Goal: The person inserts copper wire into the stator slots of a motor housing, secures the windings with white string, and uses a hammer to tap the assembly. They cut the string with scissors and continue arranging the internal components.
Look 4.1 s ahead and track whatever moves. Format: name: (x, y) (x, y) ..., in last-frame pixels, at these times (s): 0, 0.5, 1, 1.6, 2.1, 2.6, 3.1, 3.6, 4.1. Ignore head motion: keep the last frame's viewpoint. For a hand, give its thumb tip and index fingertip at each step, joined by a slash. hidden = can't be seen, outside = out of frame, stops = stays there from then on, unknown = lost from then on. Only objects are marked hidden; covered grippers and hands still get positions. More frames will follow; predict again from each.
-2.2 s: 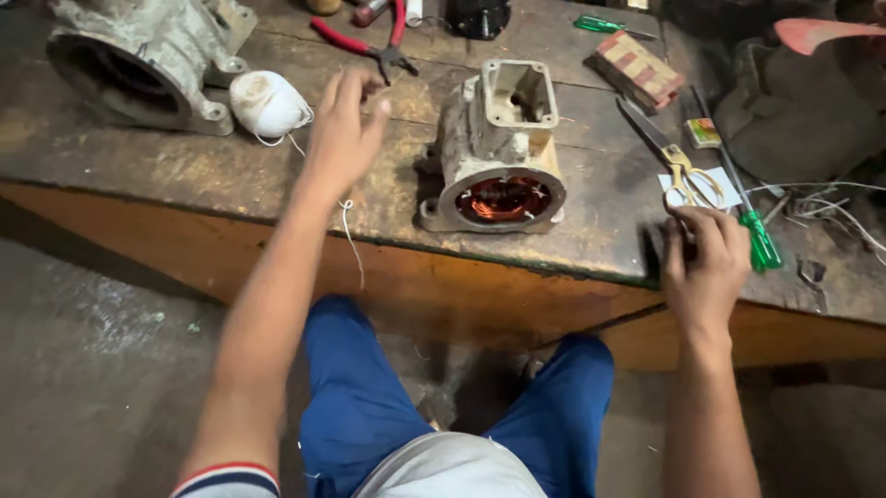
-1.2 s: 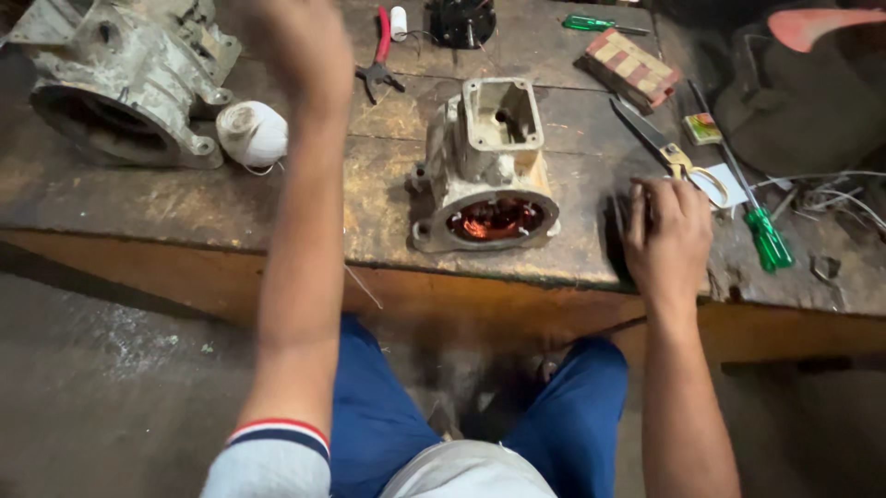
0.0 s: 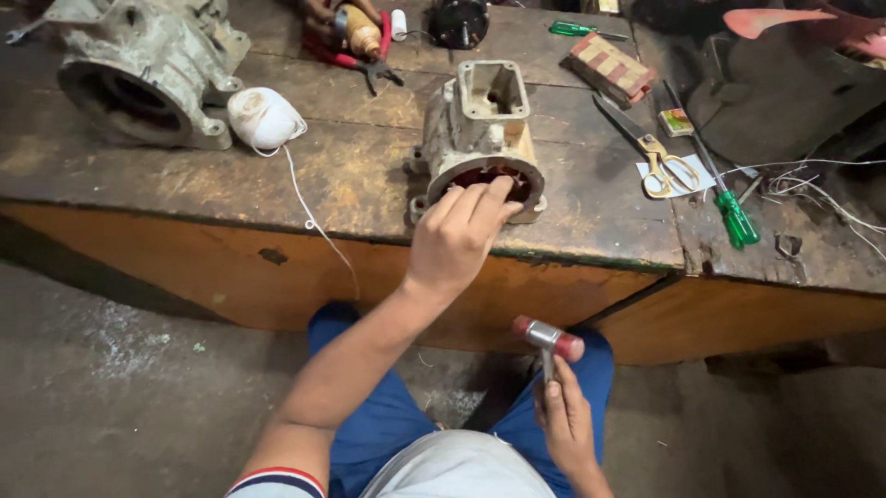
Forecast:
red-faced hammer with metal handle: (548, 362) (533, 356) (539, 271) (527, 254) (513, 268) (545, 239) (522, 267) (542, 251) (530, 234)
left hand: (512, 206)/(508, 177) (560, 73)/(553, 57) (466, 200)/(419, 129) (471, 202)/(430, 129) (470, 212)/(433, 139) (466, 209)/(432, 135) stops
right hand: (551, 386)/(550, 356) (540, 379)/(545, 342) (549, 305)/(537, 266) (538, 290)/(504, 238) (529, 288)/(496, 247) (551, 267)/(505, 235) (531, 273)/(494, 247) (552, 281)/(534, 228) (520, 266)/(533, 226)

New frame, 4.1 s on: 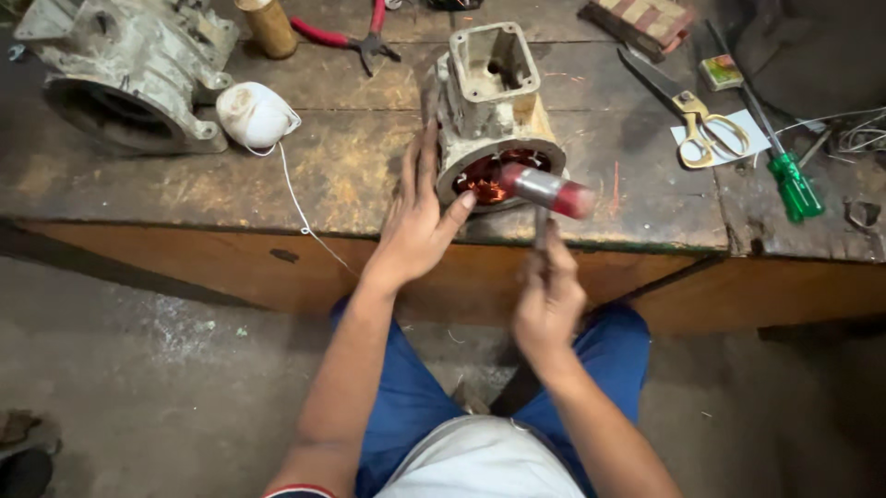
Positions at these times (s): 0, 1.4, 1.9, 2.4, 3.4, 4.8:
red-faced hammer with metal handle: (543, 232) (502, 233) (514, 226) (582, 280) (676, 202) (676, 202)
left hand: (470, 202)/(427, 135) (484, 215)/(435, 142) (477, 212)/(437, 147) (477, 211)/(472, 192) (476, 215)/(486, 191) (470, 191)/(474, 176)
right hand: (535, 265)/(547, 222) (520, 270)/(533, 235) (523, 266)/(525, 220) (600, 286)/(563, 249) (502, 211)/(507, 182) (510, 199)/(507, 181)

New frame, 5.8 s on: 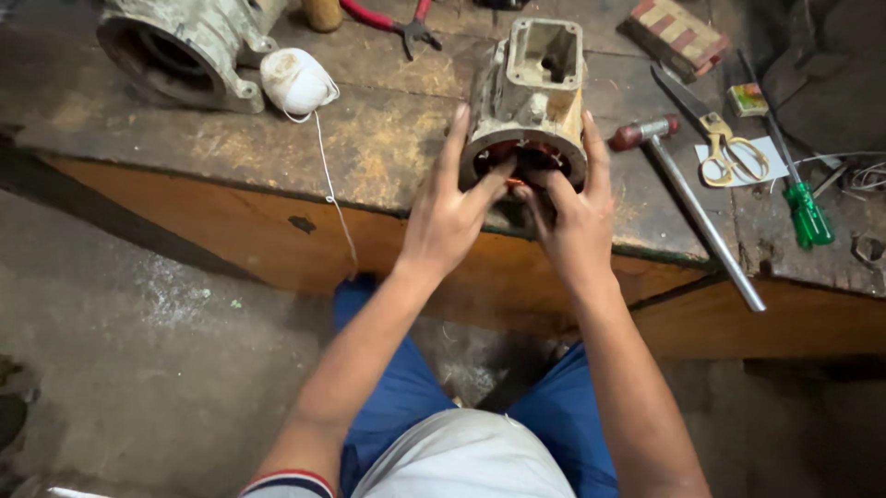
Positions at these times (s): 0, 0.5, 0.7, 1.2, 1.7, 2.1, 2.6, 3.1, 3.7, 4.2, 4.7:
white string trailing from a ball: (331, 198) (333, 206) (336, 207) (393, 242) (388, 260) (395, 249) (408, 247) (398, 217) (390, 204) (391, 209) (392, 218)
left hand: (484, 190)/(490, 161) (374, 239)/(361, 239) (395, 252)/(388, 252) (447, 314)/(442, 304) (452, 346)/(448, 334) (476, 337)/(475, 328) (495, 335)/(493, 320) (505, 225)/(510, 200) (496, 215)/(505, 187) (492, 202)/(493, 180) (496, 211)/(496, 196)
right hand: (524, 193)/(537, 176) (499, 325)/(501, 307) (479, 325)/(485, 296) (497, 353)/(494, 346) (525, 392)/(513, 388) (507, 362)/(498, 355) (583, 356)/(572, 356) (552, 219)/(550, 205) (541, 167)/(538, 162) (544, 178)/(533, 164) (532, 224)/(514, 199)

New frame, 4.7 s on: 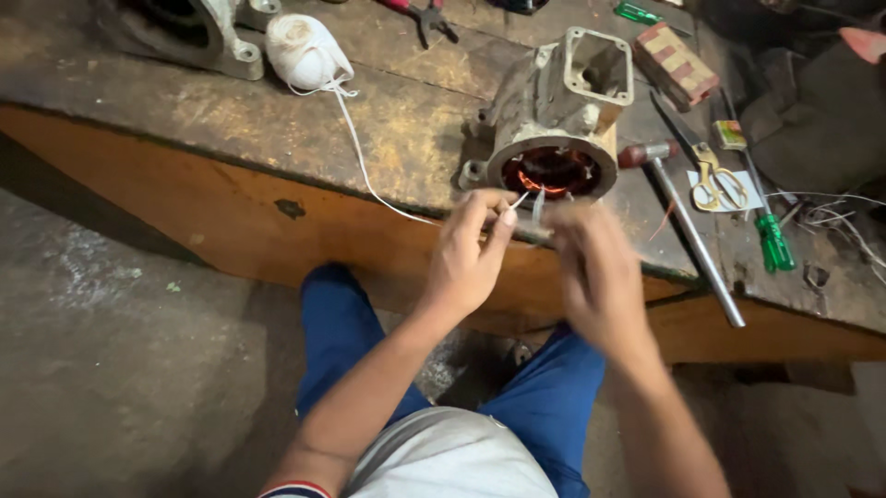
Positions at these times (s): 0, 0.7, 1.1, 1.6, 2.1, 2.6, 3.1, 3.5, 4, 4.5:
white string trailing from a ball: (408, 216) (418, 196) (408, 203) (407, 205) (427, 216) (417, 232) (415, 226) (410, 262) (419, 212) (417, 184)
left hand: (514, 219)/(514, 204) (545, 219)/(542, 210) (502, 219)/(515, 195) (511, 204)/(515, 195) (525, 216)/(516, 208) (527, 202)/(525, 205) (523, 211)/(524, 205) (540, 301)/(527, 295) (521, 218)/(517, 207) (379, 172)/(365, 176)
right hand: (559, 237)/(548, 211) (548, 272)/(541, 262) (563, 192)/(550, 178) (560, 187)/(543, 181) (543, 251)/(534, 232) (523, 278)/(523, 274) (523, 304)/(515, 285) (541, 312)/(526, 283) (545, 238)/(542, 206) (558, 218)/(558, 209)

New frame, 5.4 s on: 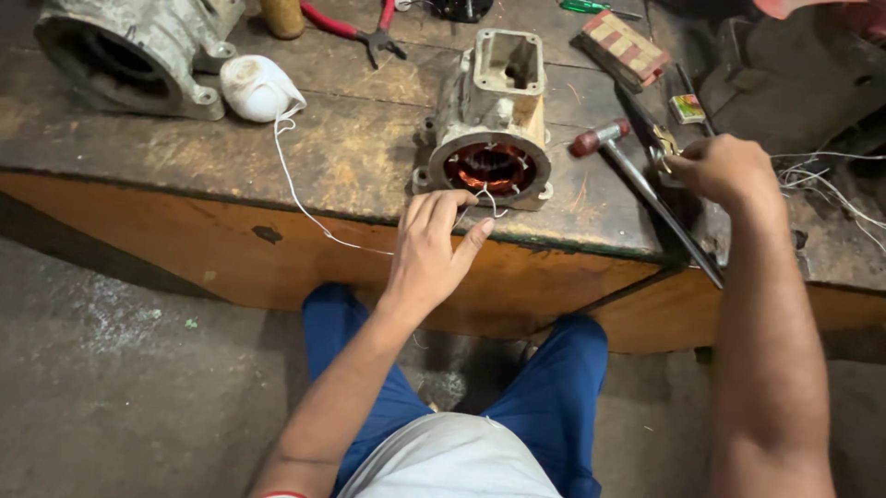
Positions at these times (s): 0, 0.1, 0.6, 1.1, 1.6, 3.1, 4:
red-faced hammer with metal handle: (645, 191) (645, 191) (645, 191) (641, 152) (659, 137) (669, 138) (669, 138)
white string trailing from a ball: (332, 237) (337, 237) (336, 238) (337, 234) (335, 231) (337, 228) (317, 218)
gold-handled scissors: (663, 147) (668, 149) (649, 155) (642, 158) (720, 110) (489, 269) (657, 275)
left hand: (487, 224)/(467, 200) (485, 224)/(466, 201) (478, 227)/(463, 207) (478, 228)/(467, 213) (475, 224)/(465, 209) (472, 192)/(472, 199) (436, 200)/(427, 207)
right hand: (665, 167)/(687, 166) (664, 171)/(691, 173) (673, 190)/(685, 185) (672, 181)/(671, 163) (711, 141)/(729, 121) (520, 313)/(491, 325) (668, 327)/(686, 308)

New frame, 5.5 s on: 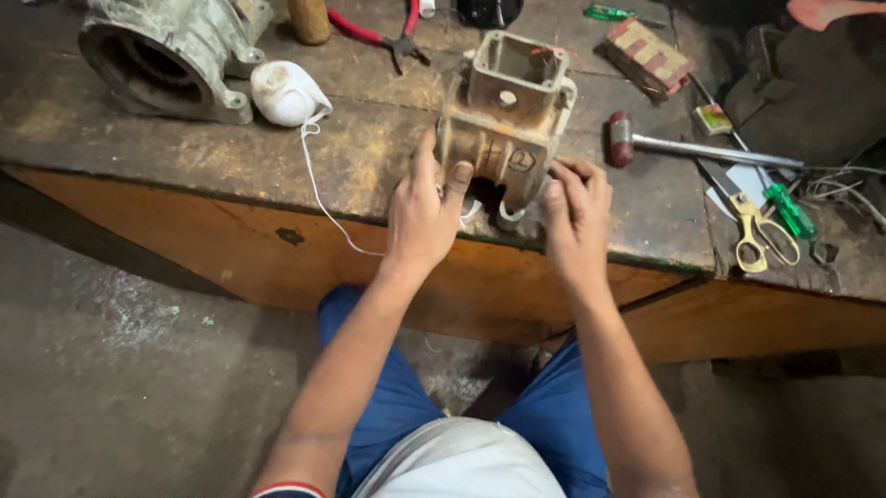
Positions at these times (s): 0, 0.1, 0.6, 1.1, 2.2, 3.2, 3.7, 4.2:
grey motor housing with copper windings: (504, 122) (494, 128) (515, 133) (515, 138) (510, 144) (518, 140) stops
left hand: (465, 171)/(426, 134) (461, 161)/(422, 127) (450, 124)/(442, 84) (507, 224)/(510, 191) (442, 246)/(454, 232) (500, 208)/(502, 184) (486, 207)/(509, 186) (502, 204)/(499, 182)
right hand: (549, 187)/(549, 165) (529, 200)/(539, 170) (507, 261)/(520, 214) (532, 207)/(532, 190) (484, 308)/(493, 282) (527, 205)/(532, 196) (526, 206)/(530, 196) (532, 198)/(533, 186)

